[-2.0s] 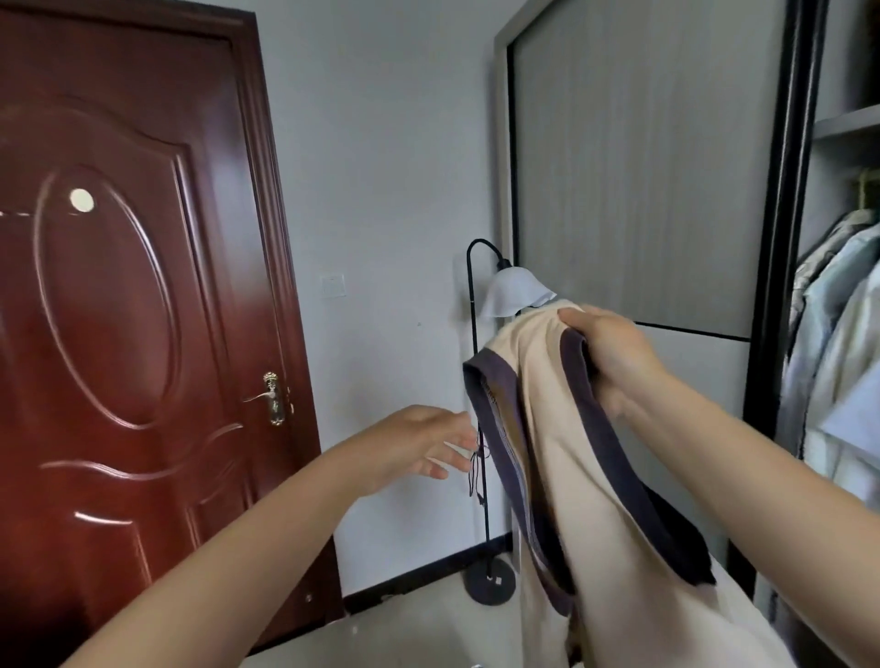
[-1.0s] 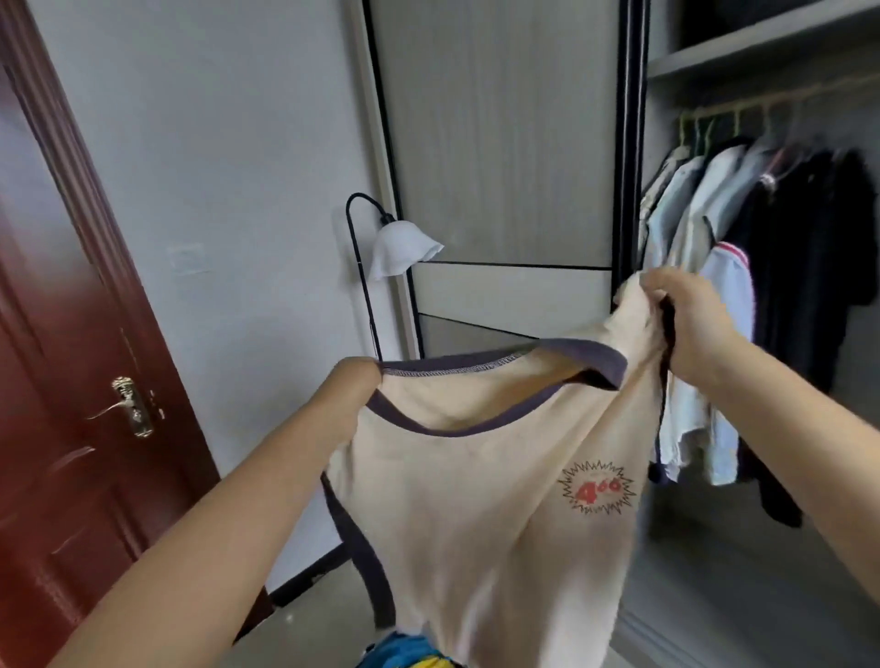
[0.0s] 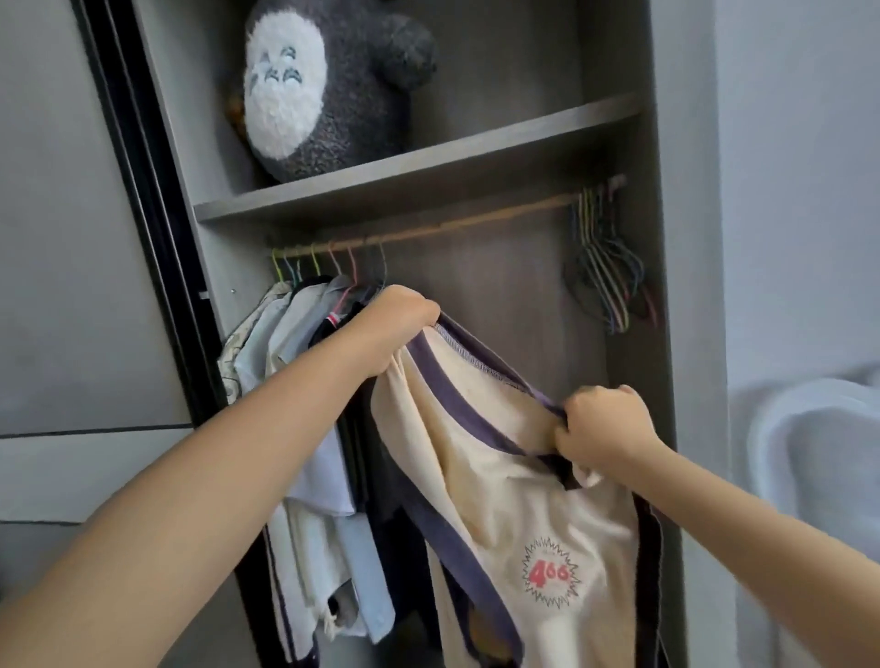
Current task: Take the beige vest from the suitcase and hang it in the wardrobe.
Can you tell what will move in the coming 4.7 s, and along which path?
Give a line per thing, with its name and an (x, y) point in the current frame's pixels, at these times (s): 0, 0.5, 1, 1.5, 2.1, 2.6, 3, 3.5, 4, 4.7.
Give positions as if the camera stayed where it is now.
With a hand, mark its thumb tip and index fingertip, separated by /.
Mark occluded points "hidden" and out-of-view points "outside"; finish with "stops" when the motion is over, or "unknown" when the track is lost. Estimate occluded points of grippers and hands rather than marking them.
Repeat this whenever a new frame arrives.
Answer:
beige vest with purple trim: (516, 530) (502, 483) (427, 430) (388, 411) (373, 458) (356, 580) outside outside (244, 663) outside
blue wire hanger: hidden (584, 275) (563, 263) (571, 286) (486, 356) (465, 461) (445, 479) (385, 521) (340, 507) (332, 448)
left hand: (417, 317)/(416, 315) (379, 361)/(398, 362) (416, 301)/(418, 292) (375, 317)/(379, 307) (368, 349)/(369, 352) (311, 412)/(322, 410) (208, 476)/(224, 485) (154, 499)/(158, 504) (240, 441)/(259, 445) (284, 426)/(260, 445)
right hand: (553, 412)/(569, 425) (581, 339)/(566, 350) (555, 291)/(568, 275) (581, 274)/(587, 269) (505, 385)/(499, 383) (464, 417)/(448, 427) (445, 423)/(430, 439) (379, 456)/(368, 480) (355, 439)/(365, 448) (395, 510)/(372, 494)

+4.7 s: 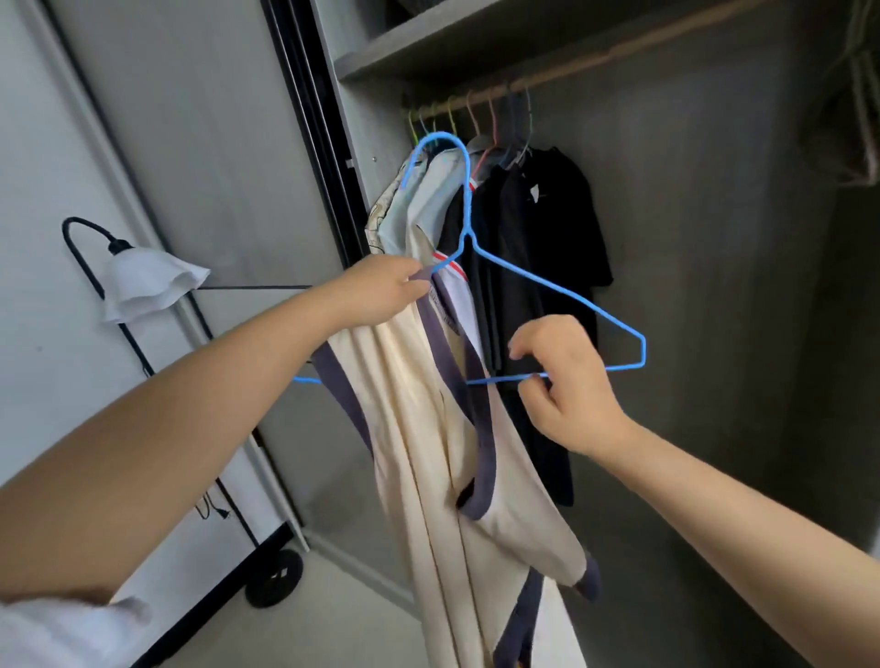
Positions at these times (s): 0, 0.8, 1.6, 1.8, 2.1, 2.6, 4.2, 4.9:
beige vest with purple trim: (447, 496) (378, 440) (426, 431) (436, 416) (479, 426) (512, 408) hidden (543, 229)
blue wire hanger: (470, 306) (285, 248) (344, 268) (356, 236) (388, 229) (425, 221) hidden (539, 134)
left hand: (425, 282)/(405, 296) (279, 255)/(248, 285) (342, 271)/(319, 310) (361, 251)/(329, 291) (383, 238)/(344, 279) (387, 262)/(358, 290) unknown
right hand: (533, 370)/(509, 354) (541, 341)/(529, 344) (510, 267)/(512, 280) (516, 245)/(494, 225) (560, 252)/(602, 273) (632, 248)/(711, 267) (674, 133)/(686, 138) (638, 89)/(641, 27)

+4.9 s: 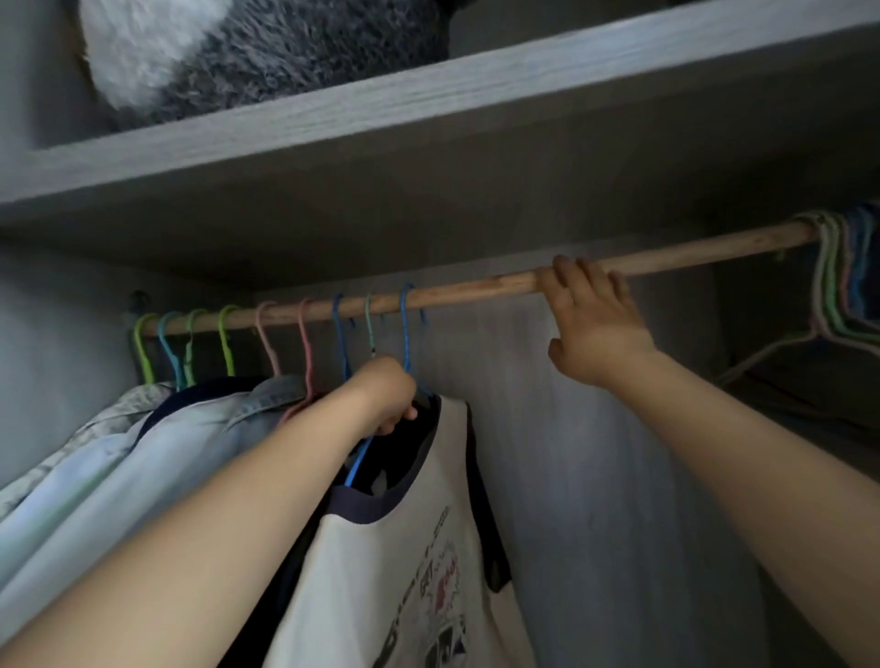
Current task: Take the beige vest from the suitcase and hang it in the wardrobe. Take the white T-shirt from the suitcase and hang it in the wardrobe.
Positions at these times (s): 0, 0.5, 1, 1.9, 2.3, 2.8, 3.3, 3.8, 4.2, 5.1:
blue wire hanger: (399, 393) (406, 413) (382, 436) stops
left hand: (396, 388)/(409, 400) (357, 440)/(347, 438) unknown
right hand: (550, 336)/(542, 256) (520, 432)/(501, 343) unknown

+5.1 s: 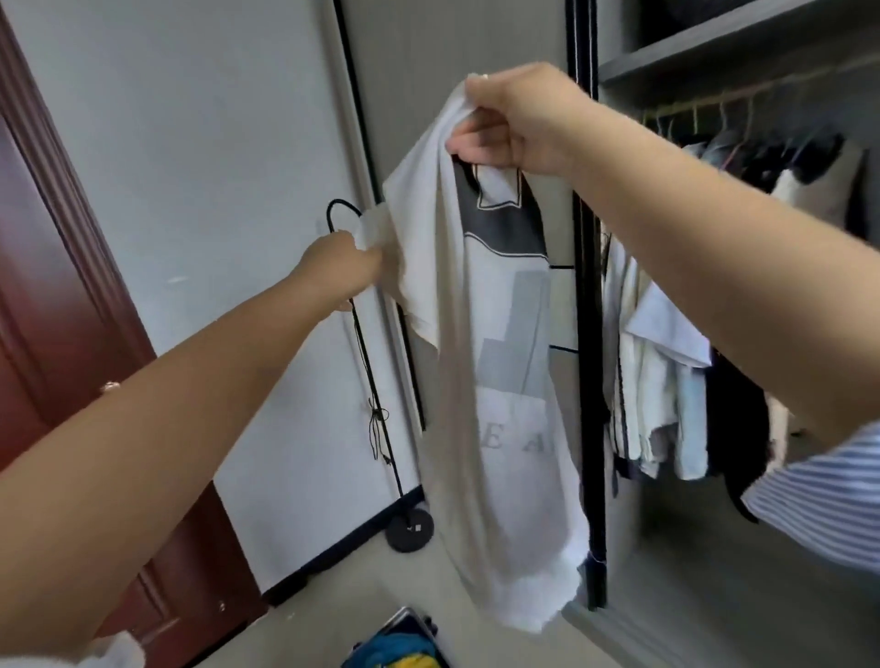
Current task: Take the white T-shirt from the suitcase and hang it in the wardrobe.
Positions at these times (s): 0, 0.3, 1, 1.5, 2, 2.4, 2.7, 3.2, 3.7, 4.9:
white T-shirt with dark print: (495, 372) (482, 322) (468, 462) (354, 472) (404, 532) (453, 514) (449, 486) (591, 509) (788, 436) outside
left hand: (379, 244)/(371, 268) (454, 323)/(451, 292) (327, 251)/(327, 273) (353, 279)/(357, 291) (326, 406)/(307, 342) (335, 402)/(334, 389) (330, 379)/(333, 363) (443, 399)/(443, 378) (626, 300)/(607, 308) outside
right hand: (462, 82)/(464, 102) (489, 47)/(483, 63) (588, 334)/(618, 354) (399, 421)/(373, 365) (446, 482)/(471, 475) (530, 348)/(550, 358) (543, 393)/(567, 390) (635, 374)/(669, 373) outside outside

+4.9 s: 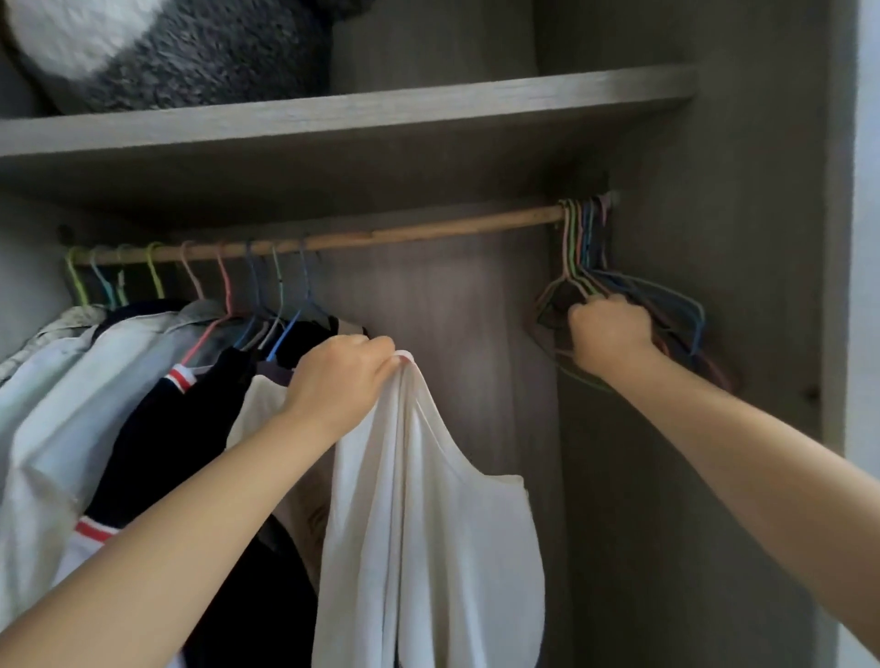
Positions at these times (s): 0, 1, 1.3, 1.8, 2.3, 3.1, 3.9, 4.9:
white T-shirt with dark print: (426, 537) (395, 526) (361, 538) (311, 613) outside (303, 636) (339, 610) (339, 573)
pale pink wire hanger: (575, 310) (523, 341) (494, 477) (490, 429) (453, 444) (430, 389) (316, 364) (278, 378)
left hand: (392, 359)/(365, 382) (384, 347)/(350, 380) (342, 360)/(304, 391) (245, 383)/(250, 379) (348, 454)/(333, 466) (331, 394)/(290, 404) (192, 386)/(135, 446) (213, 373)/(177, 405)
right hand: (584, 334)/(582, 313) (538, 359)/(552, 384) (507, 434)/(511, 440) (473, 372)/(493, 402) (403, 373)/(422, 398) (464, 424)/(470, 423) (445, 444)/(464, 448) (455, 388)/(453, 361)

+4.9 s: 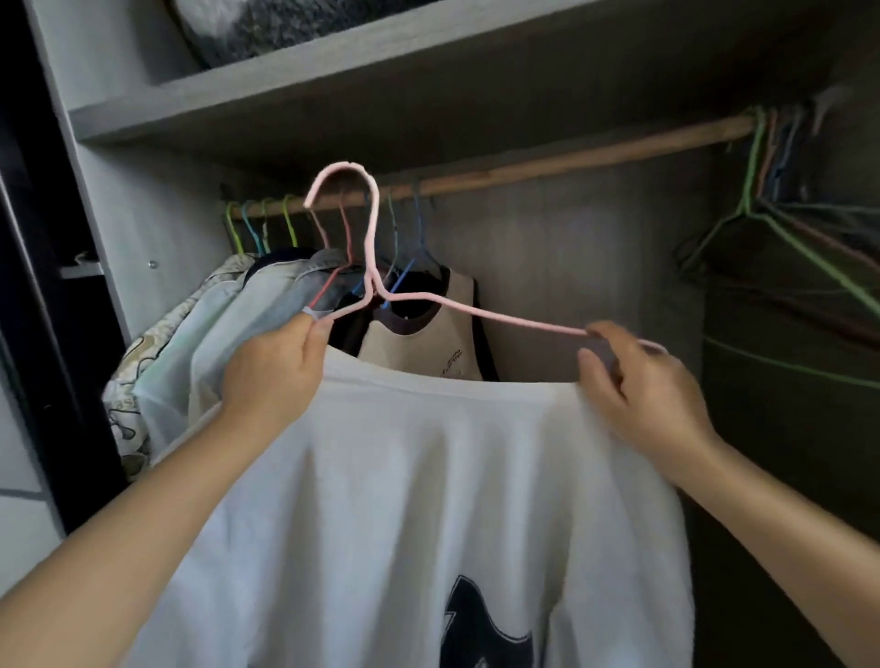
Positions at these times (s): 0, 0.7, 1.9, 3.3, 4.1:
white T-shirt with dark print: (440, 523) (455, 570) outside (585, 653) (702, 650)
pale pink wire hanger: (385, 324) (378, 384) (470, 483) (570, 440) (632, 415)
left hand: (329, 315)/(302, 344) (375, 355)/(346, 383) (476, 427)/(463, 461) (473, 464)/(434, 492) (402, 428)/(396, 410)
right hand: (577, 348)/(576, 317) (528, 393)/(561, 402) (542, 472)/(584, 502) (654, 461)/(688, 485) (694, 442)/(692, 445)

